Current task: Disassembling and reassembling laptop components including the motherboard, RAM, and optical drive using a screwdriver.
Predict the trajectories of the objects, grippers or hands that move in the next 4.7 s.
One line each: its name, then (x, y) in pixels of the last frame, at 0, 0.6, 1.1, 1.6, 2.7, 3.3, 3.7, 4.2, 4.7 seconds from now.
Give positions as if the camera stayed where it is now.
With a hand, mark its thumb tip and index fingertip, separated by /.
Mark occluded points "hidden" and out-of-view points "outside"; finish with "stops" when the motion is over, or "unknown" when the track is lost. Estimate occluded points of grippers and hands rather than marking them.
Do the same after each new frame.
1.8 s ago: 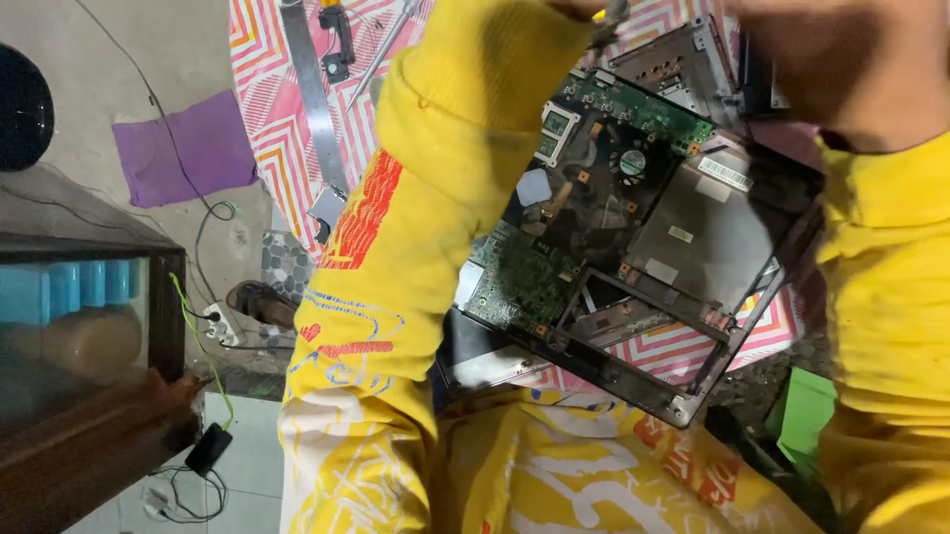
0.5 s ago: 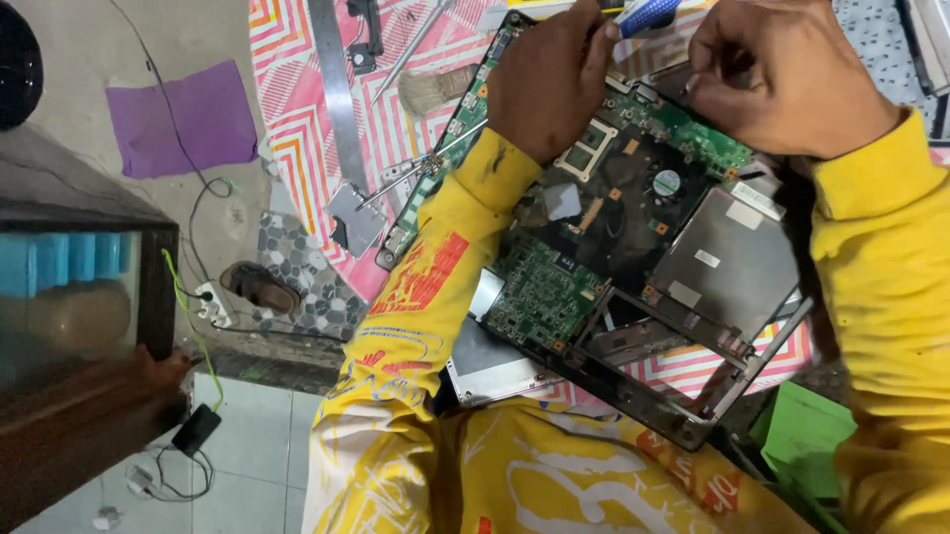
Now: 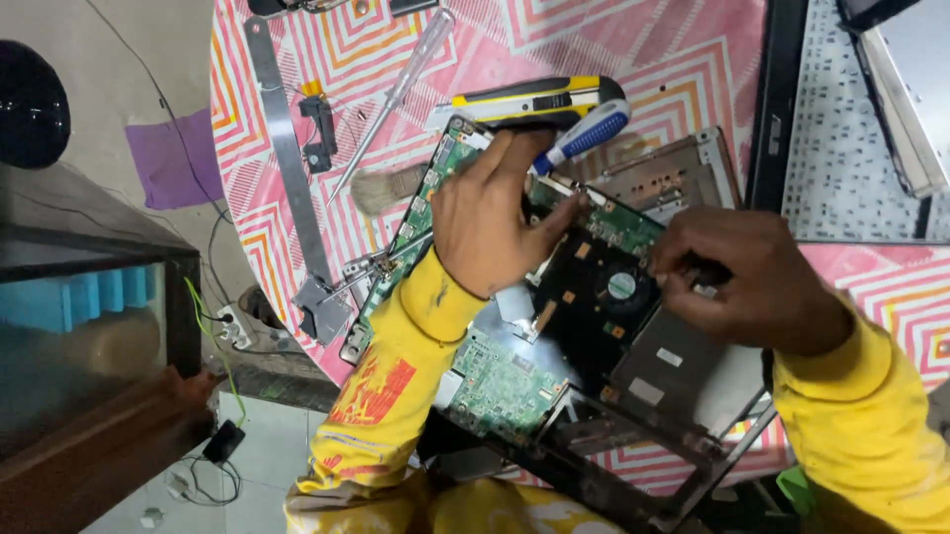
long screwdriver with blue and white handle: (482, 208) (497, 191) (507, 182) (506, 184) (497, 193) (501, 222) (516, 375) (194, 406) (385, 342)
left hand: (570, 198)/(546, 136) (584, 190)/(543, 153) (585, 187)/(548, 155) (582, 190)/(550, 158) (584, 192)/(556, 153) (566, 196)/(557, 184) (552, 385)/(571, 372) (125, 366)/(46, 371) (321, 277)/(286, 254)
right hand: (675, 283)/(667, 276) (652, 319)/(654, 310) (651, 306)/(669, 307) (649, 308)/(666, 307) (644, 321)/(661, 316) (691, 268)/(684, 249) (719, 527)/(731, 532) (540, 453)/(533, 446) (514, 429)/(513, 426)

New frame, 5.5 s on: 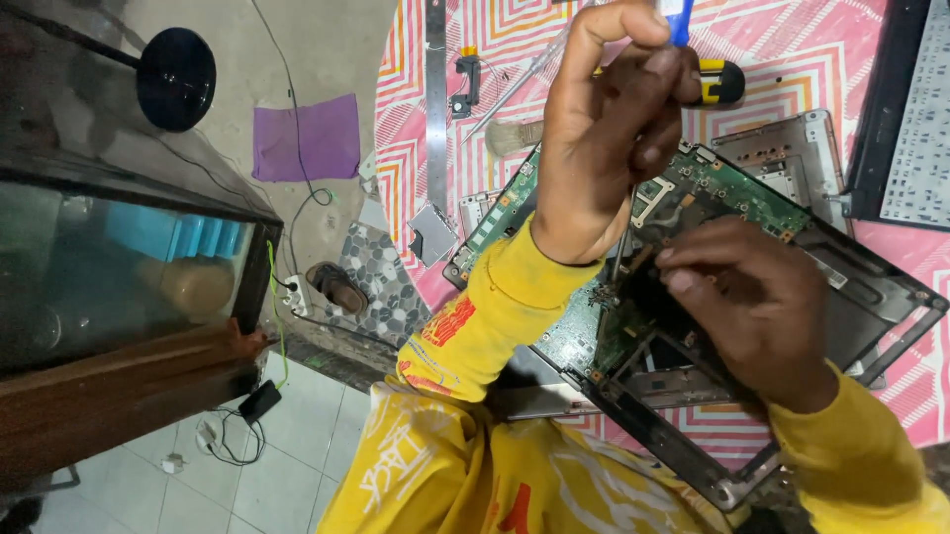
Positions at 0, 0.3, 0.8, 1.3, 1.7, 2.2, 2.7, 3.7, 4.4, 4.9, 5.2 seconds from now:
long screwdriver with blue and white handle: (649, 133) (681, 148) (733, 146) (758, 158) (757, 159) (783, 155) (776, 153) (770, 153) (764, 157) stops
left hand: (664, 69)/(657, 35) (716, 85)/(733, 41) (613, 222)/(628, 209) (635, 289)/(635, 264) (637, 276)/(637, 265) (612, 280)/(619, 265) (613, 266)/(616, 250) (622, 249)/(621, 243) (645, 255)/(646, 250) (650, 266)/(656, 248) (650, 266)/(655, 252)
right hand: (670, 284)/(667, 266) (638, 260)/(633, 247) (676, 225)/(674, 236) (693, 220)/(688, 230) (697, 220)/(691, 232) (731, 199)/(719, 207) (722, 203)/(710, 215) (718, 204)/(706, 218) stops

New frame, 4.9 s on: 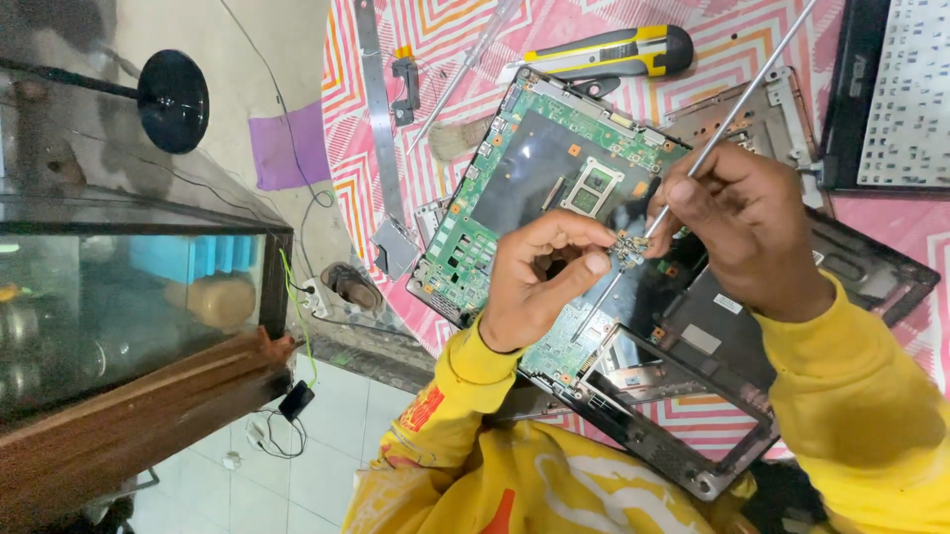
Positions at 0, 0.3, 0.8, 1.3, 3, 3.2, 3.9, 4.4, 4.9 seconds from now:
long screwdriver with blue and white handle: (720, 132) (720, 133) (716, 132) (722, 129) (830, 223) (826, 224) (881, 340) (877, 330) (872, 325)
left hand: (604, 263)/(609, 244) (604, 263)/(609, 247) (608, 255)/(601, 250) (605, 247)/(609, 252) (562, 266)/(562, 253) (555, 259)/(563, 238) (581, 308)/(588, 300) (587, 309)/(591, 300) (583, 302)/(588, 290)
right hand: (674, 190)/(665, 202) (671, 194)/(664, 204) (660, 201)/(662, 212) (669, 193)/(666, 205) (858, 245)/(890, 208) (845, 204)/(839, 209) (922, 359)/(918, 339) (922, 321)/(911, 323) (872, 307)/(915, 322)

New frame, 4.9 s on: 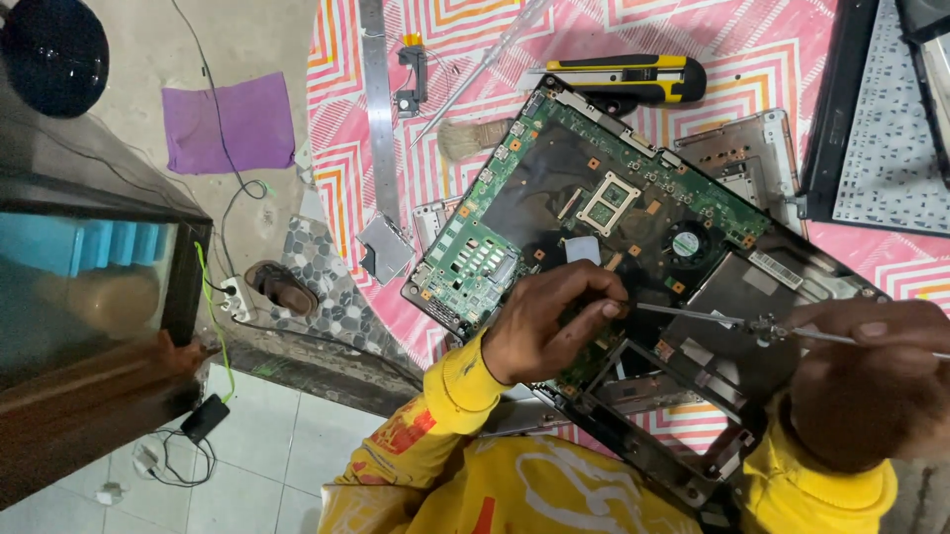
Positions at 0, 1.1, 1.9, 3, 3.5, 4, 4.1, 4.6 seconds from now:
long screwdriver with blue and white handle: (849, 340) (934, 151) (870, 140) outside outside outside outside outside
left hand: (613, 309)/(617, 298) (650, 237)/(667, 158) (653, 241)/(670, 158) outside outside outside outside outside
right hand: (847, 325)/(886, 338) (949, 145)/(932, 144) (873, 135)/(868, 137) (813, 128)/(851, 102) unknown

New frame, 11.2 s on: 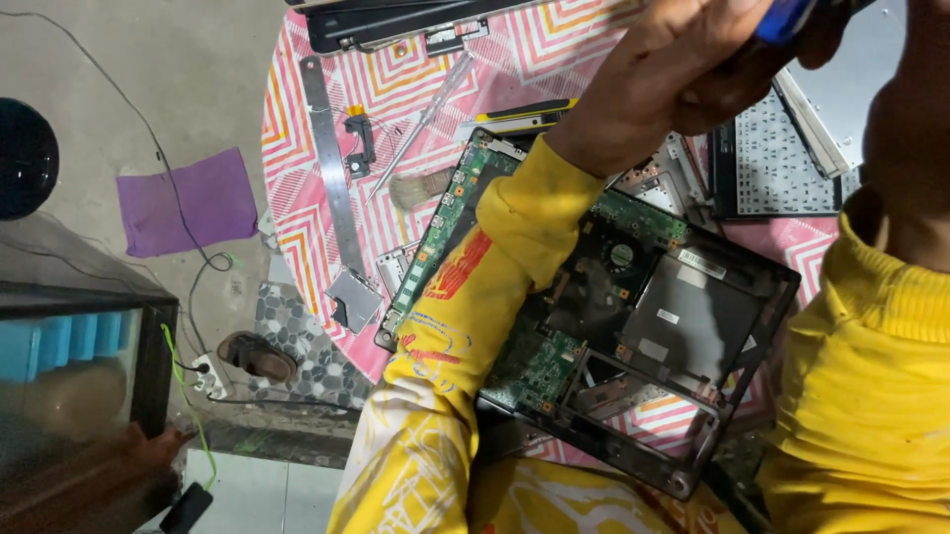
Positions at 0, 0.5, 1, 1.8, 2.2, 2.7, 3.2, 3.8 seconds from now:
long screwdriver with blue and white handle: (764, 44) (783, 39) (750, 32) (439, 244) (550, 241) (684, 197) (703, 199) (703, 199)
left hand: (742, 12)/(732, 80) (764, 25)/(817, 10) outside/(789, 51) (406, 210)/(455, 215) (536, 247)/(548, 206) (510, 319)/(517, 297) (446, 277)/(438, 248) (458, 302)/(447, 260)

